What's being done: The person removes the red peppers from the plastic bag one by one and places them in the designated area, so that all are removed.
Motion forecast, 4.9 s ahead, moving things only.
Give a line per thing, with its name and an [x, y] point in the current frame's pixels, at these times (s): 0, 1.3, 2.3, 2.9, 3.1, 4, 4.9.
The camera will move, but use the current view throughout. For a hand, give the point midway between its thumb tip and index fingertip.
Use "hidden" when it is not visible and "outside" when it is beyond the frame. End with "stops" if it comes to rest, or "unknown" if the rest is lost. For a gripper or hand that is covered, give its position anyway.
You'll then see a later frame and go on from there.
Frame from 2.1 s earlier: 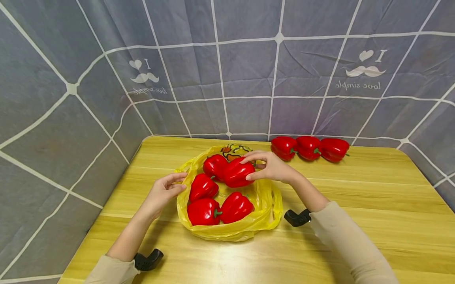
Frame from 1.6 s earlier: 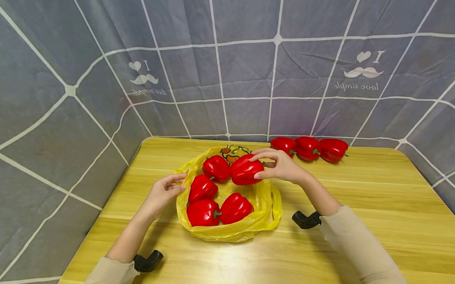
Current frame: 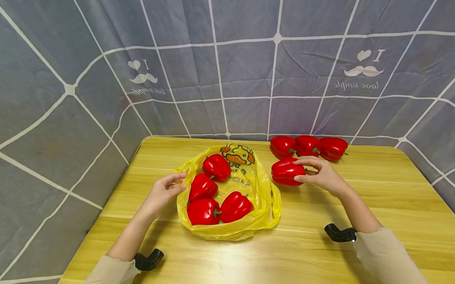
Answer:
right hand: [292, 170] [291, 165] [290, 163] [294, 157] [283, 165] [246, 198] [236, 209]

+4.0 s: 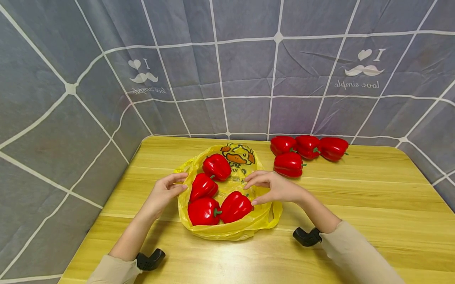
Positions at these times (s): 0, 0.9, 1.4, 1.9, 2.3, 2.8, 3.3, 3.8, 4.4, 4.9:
red bell pepper: [236, 207] [236, 207] [236, 206] [238, 205] [239, 202] [240, 196] [245, 190] [255, 182] [273, 179] [288, 181]
right hand: [247, 197] [237, 208] [236, 208] [240, 205] [242, 201] [244, 196] [249, 190] [261, 182] [278, 180] [295, 181]

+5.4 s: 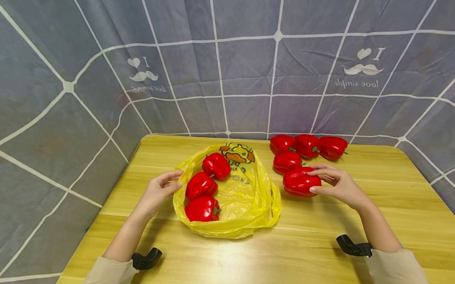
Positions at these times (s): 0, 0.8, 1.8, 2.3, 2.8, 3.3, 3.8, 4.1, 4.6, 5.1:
red bell pepper: [302, 182] [315, 185] [323, 182] [324, 176] [322, 171] [321, 169] stops
right hand: [309, 182] [321, 185] [328, 181] [331, 174] [328, 168] [325, 165] [324, 163] [325, 163] [325, 160] [305, 161]

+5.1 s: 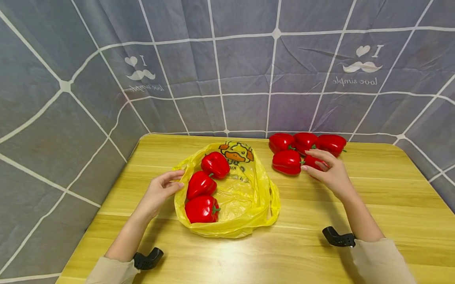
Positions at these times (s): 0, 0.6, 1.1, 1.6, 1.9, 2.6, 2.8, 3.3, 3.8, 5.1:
red bell pepper: [201, 209] [201, 209] [201, 209] [201, 209] [201, 209] [201, 210] [201, 210] [201, 210] [202, 209] [219, 201]
right hand: [304, 160] [264, 177] [233, 192] [212, 200] [205, 206] [201, 214] [200, 215] [198, 215] [200, 215] [219, 206]

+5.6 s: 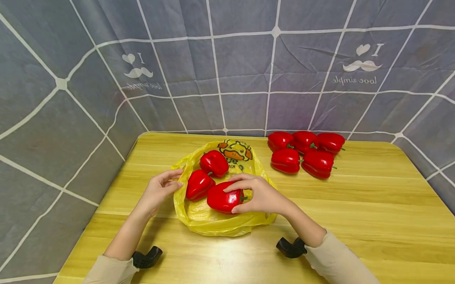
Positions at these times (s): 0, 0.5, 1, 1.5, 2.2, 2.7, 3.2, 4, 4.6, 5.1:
red bell pepper: [225, 198] [231, 192] [246, 187] [265, 182] [292, 177] [315, 172] [328, 173] [349, 177] [355, 181] [356, 185]
right hand: [225, 202] [233, 197] [250, 192] [270, 186] [298, 179] [321, 176] [334, 176] [354, 178] [361, 180] [360, 184]

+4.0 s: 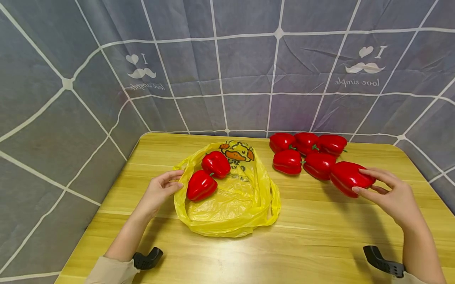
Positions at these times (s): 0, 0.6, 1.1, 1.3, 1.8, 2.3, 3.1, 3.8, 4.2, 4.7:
red bell pepper: [351, 179] [357, 182] [359, 186] [359, 185] [358, 177] [353, 169] [350, 168] stops
right hand: [356, 180] [363, 182] [363, 186] [362, 184] [361, 175] [355, 168] [352, 164] [354, 160] [344, 157] [316, 156]

